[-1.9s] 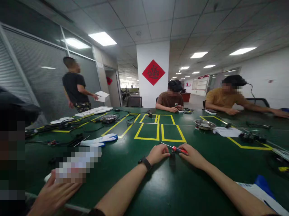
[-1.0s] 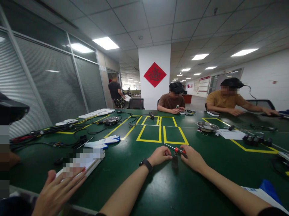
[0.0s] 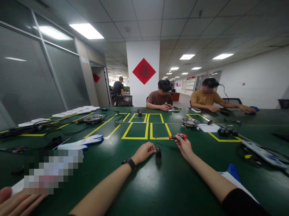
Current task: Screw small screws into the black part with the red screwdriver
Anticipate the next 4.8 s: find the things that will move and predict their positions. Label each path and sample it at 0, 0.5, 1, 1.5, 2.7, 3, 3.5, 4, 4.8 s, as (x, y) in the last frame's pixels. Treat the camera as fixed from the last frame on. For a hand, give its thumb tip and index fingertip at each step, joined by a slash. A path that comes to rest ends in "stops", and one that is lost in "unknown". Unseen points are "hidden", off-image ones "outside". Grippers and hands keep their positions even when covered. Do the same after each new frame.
red and black screwdriver: (173, 137) (178, 138) (179, 138) (179, 138) (176, 140) (174, 141) (172, 142) (175, 139) (167, 152)
left hand: (155, 151)/(155, 151) (155, 150)/(155, 151) (155, 150)/(154, 151) (155, 151)/(155, 151) (152, 147)/(150, 147) (153, 149)/(150, 148) (153, 149)/(151, 148) (154, 148)/(154, 145) (147, 137)/(149, 140)
right hand: (177, 135)/(178, 135) (176, 137)/(177, 135) (179, 134)/(179, 136) (176, 136)/(177, 135) (174, 137)/(174, 137) (172, 138)/(171, 139) (171, 140)/(169, 140) (175, 137)/(173, 138) (166, 151)/(164, 153)

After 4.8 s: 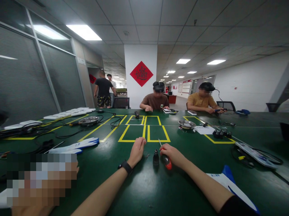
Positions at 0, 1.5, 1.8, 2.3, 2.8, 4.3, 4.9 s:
red and black screwdriver: (164, 156) (165, 159) (165, 159) (165, 159) (165, 160) (165, 157) (180, 141)
left hand: (144, 140)/(146, 144) (161, 162)/(157, 145) (160, 164)/(157, 157) (160, 166)/(155, 157) (161, 166)/(155, 157) (162, 164)/(157, 156) (161, 163)/(157, 156)
right hand: (164, 155)/(161, 157) (163, 154)/(162, 153) (162, 153)/(161, 153) (160, 157)/(159, 157) (158, 160)/(158, 159) (167, 154)/(162, 155) (177, 142)/(177, 140)

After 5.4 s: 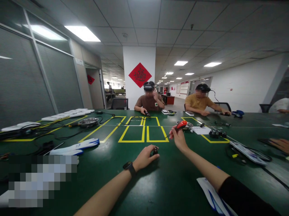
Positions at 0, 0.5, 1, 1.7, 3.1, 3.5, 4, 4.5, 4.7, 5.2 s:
red and black screwdriver: (177, 128) (181, 136) (172, 142) (166, 140) (168, 139) stops
left hand: (159, 156)/(159, 150) (159, 156)/(159, 153) stops
right hand: (173, 129)/(172, 128) (179, 138)/(177, 137) (167, 145)/(166, 144) (164, 144)/(164, 141) (168, 141)/(168, 132) (169, 141)/(169, 133) (166, 142)/(167, 136) (165, 143)/(166, 138) (167, 142)/(166, 135) (167, 142)/(168, 134)

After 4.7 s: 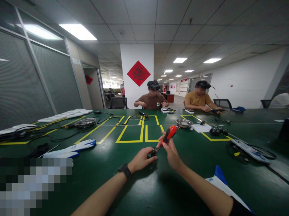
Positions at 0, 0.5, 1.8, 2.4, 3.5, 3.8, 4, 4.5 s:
right hand: (164, 142)/(163, 134) (165, 142)/(165, 133) (164, 143)/(162, 142) (162, 144)/(163, 136) (163, 142)/(164, 138) (165, 141)/(164, 134) (162, 143)/(165, 137) (161, 145)/(162, 136)

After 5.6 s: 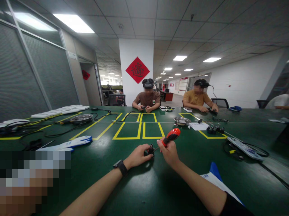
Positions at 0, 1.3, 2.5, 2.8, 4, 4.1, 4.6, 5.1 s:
red and black screwdriver: (166, 141) (165, 136) (164, 136) (164, 134) (166, 136) (166, 136) (165, 144) (166, 144)
right hand: (159, 141)/(161, 148) (162, 138)/(161, 132) (160, 138)/(161, 135) (161, 137)/(160, 132) (162, 137)/(163, 132) (163, 137)/(163, 131) (157, 144)/(158, 149) (158, 144)/(160, 151)

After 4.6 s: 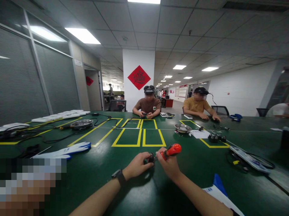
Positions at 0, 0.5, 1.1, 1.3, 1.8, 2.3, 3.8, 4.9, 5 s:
red and black screwdriver: (166, 153) (167, 153) (167, 154) (168, 154) (169, 154) (167, 146) (165, 147) (168, 142) (168, 143)
right hand: (158, 153)/(158, 158) (158, 153)/(160, 161) (159, 153)/(161, 160) (159, 153)/(161, 160) (160, 152)/(160, 161) (162, 147)/(161, 138) (161, 150)/(161, 146) (163, 146)/(163, 140) (164, 145)/(164, 138)

